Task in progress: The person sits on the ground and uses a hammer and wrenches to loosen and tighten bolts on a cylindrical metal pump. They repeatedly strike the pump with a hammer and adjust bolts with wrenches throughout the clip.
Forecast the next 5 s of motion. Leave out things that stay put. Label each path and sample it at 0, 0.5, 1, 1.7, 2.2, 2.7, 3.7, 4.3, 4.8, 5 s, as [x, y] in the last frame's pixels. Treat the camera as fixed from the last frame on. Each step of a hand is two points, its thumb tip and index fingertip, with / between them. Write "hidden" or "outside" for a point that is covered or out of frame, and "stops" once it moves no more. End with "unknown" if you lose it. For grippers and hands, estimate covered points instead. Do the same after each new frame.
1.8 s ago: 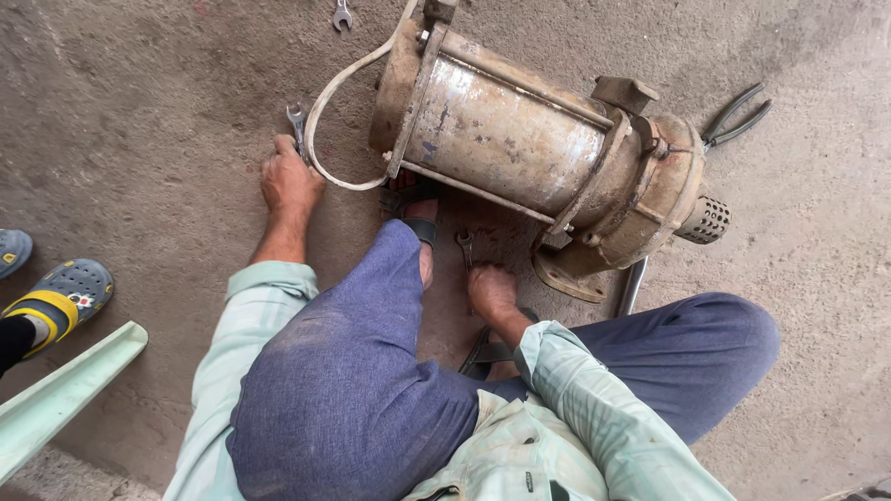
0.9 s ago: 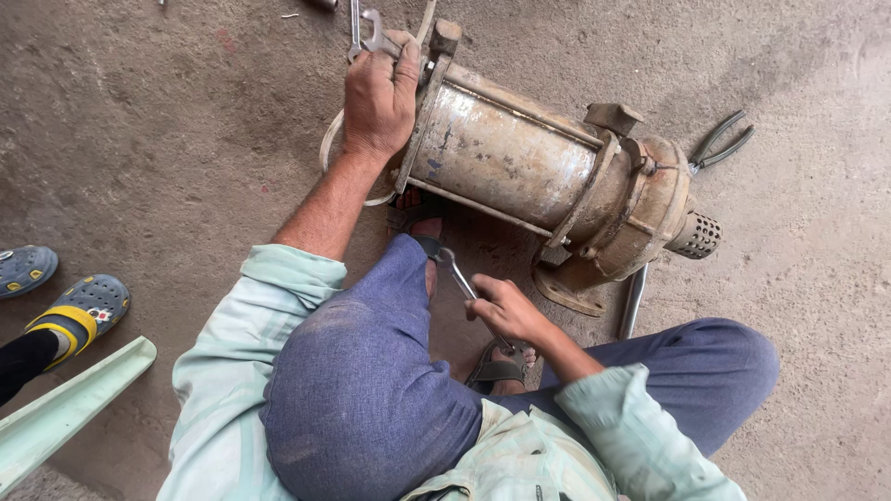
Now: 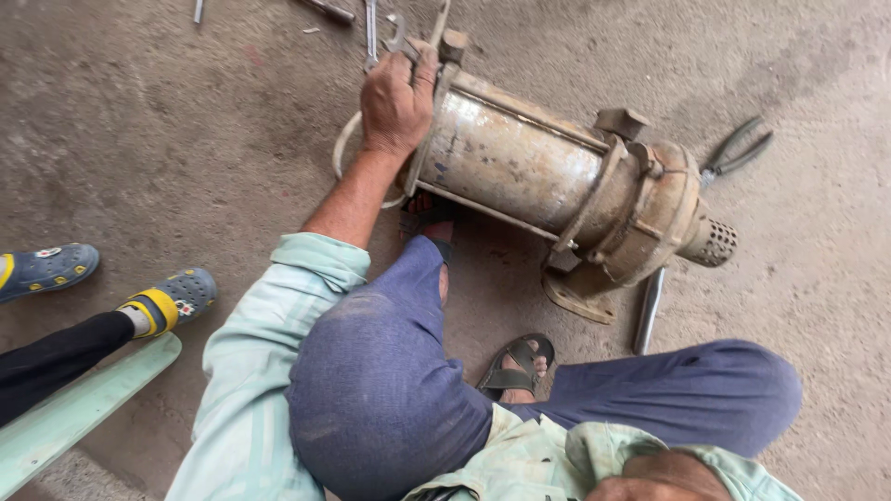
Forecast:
double open-ended steel wrench: [411, 49] [417, 69] [396, 70] [401, 74] [399, 76] [401, 79] [401, 73] [397, 70] [393, 59] [405, 72]
steel combination wrench: [547, 302] [587, 298] [637, 294] [647, 245] [658, 218] [638, 134] [665, 195] [701, 177] [730, 163] [720, 179]
left hand: [430, 56]/[421, 76] [430, 73]/[431, 86] [426, 66]/[428, 72] [427, 69]/[431, 74] [425, 72]/[429, 75] [429, 68]/[431, 74] [428, 70]/[428, 70] [425, 66]/[425, 75] [409, 61]/[419, 65] [421, 71]/[425, 80]
right hand: outside [664, 464]/[649, 466] [641, 389]/[613, 293] [636, 225]/[628, 210] [653, 196]/[645, 188] [672, 67]/[664, 79] [651, 175]/[652, 183] [747, 77]/[758, 59] [712, 145]/[710, 144] [705, 164]/[702, 158]

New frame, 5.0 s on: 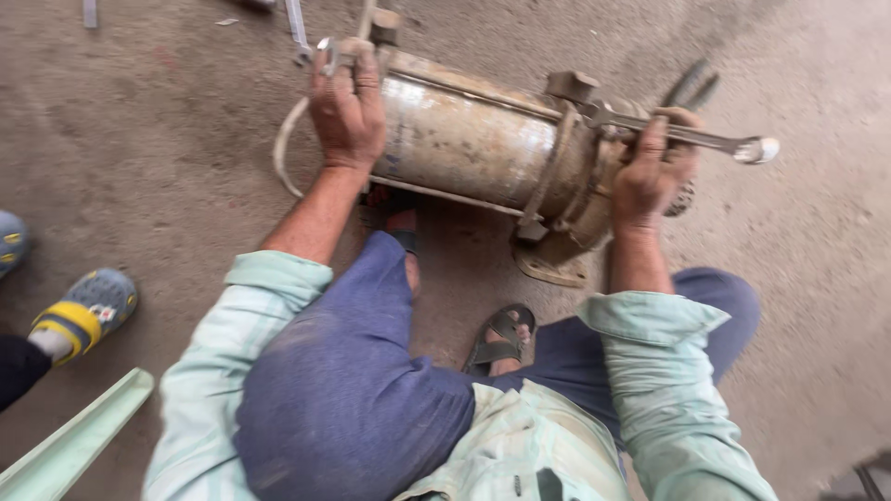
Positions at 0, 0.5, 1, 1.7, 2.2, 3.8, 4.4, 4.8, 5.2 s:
double open-ended steel wrench: [343, 58] [353, 71] [356, 71] [357, 69] [354, 69] [351, 74] [352, 70] [353, 68] [357, 38]
steel combination wrench: [679, 134] [648, 148] [659, 73] [633, 173] [654, 78] [663, 103] [622, 120] stops
right hand: [664, 120]/[661, 114] [631, 136]/[627, 132] [684, 24]/[667, 45] [616, 139]/[619, 148] [656, 52]/[657, 63] [688, 64]/[669, 68] [577, 123]/[585, 114] [590, 130]/[586, 112] [592, 130]/[584, 112]

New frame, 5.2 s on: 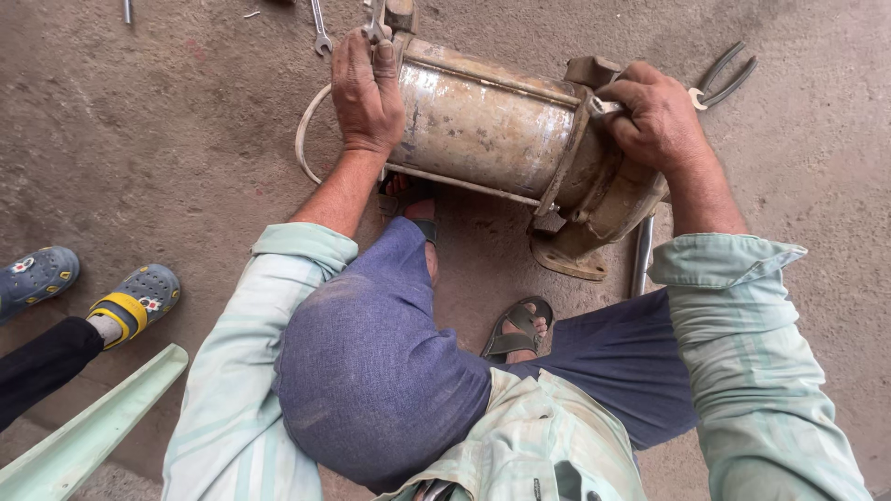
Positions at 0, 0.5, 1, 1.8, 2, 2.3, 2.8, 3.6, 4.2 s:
double open-ended steel wrench: [377, 25] [363, 55] [367, 56] [368, 55] [368, 52] [368, 53] [360, 53] stops
steel combination wrench: [647, 103] [645, 104] [645, 104] [648, 103] [648, 102] [649, 101] [644, 106] [646, 158] [630, 160]
left hand: [383, 48]/[383, 38] [384, 44]/[389, 47] [387, 45]/[390, 49] [386, 46]/[392, 48] [390, 45]/[394, 56] [387, 46]/[390, 48] stops
right hand: [612, 114]/[604, 96] [610, 113]/[603, 96] [609, 110]/[597, 94] [602, 116]/[605, 94] [611, 111]/[602, 96] [603, 114]/[606, 96] [607, 118]/[601, 97] [663, 168]/[650, 151] [625, 149]/[617, 144]

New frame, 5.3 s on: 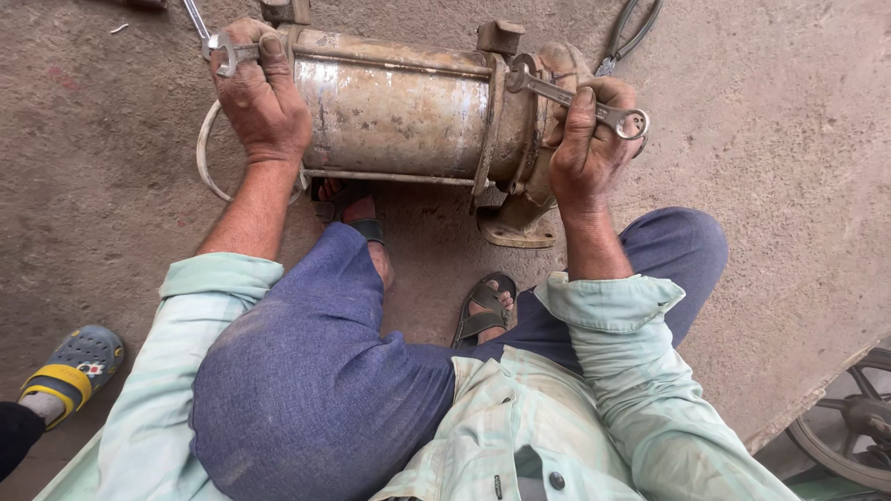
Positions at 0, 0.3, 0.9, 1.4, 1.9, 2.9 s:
steel combination wrench: [575, 102] [581, 41] [597, 22] [611, 46] [582, 77] [523, 141]
right hand: [587, 95]/[581, 93] [588, 7]/[574, 9] outside [658, 10]/[638, 16] unknown

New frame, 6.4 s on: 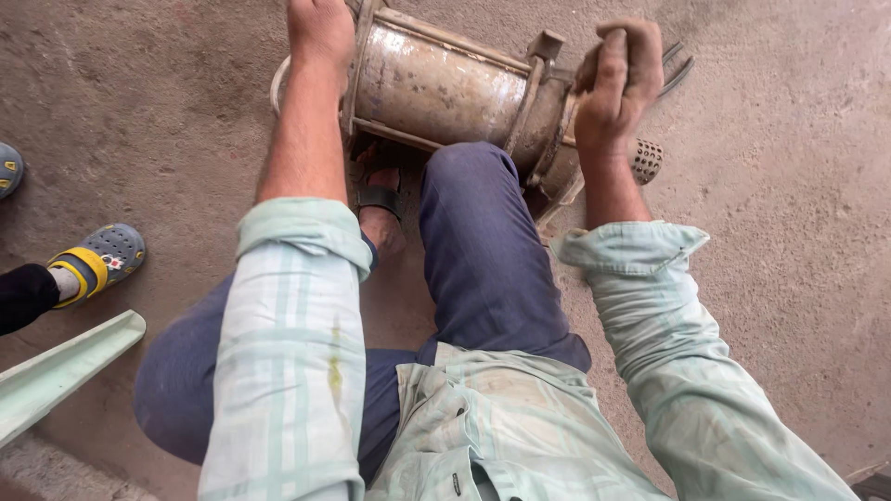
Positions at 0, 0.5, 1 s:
cylindrical metal pump: [471, 100] [482, 104] [449, 92]
right hand: [625, 42]/[603, 41] [607, 54]/[590, 50] [642, 28]/[622, 20]

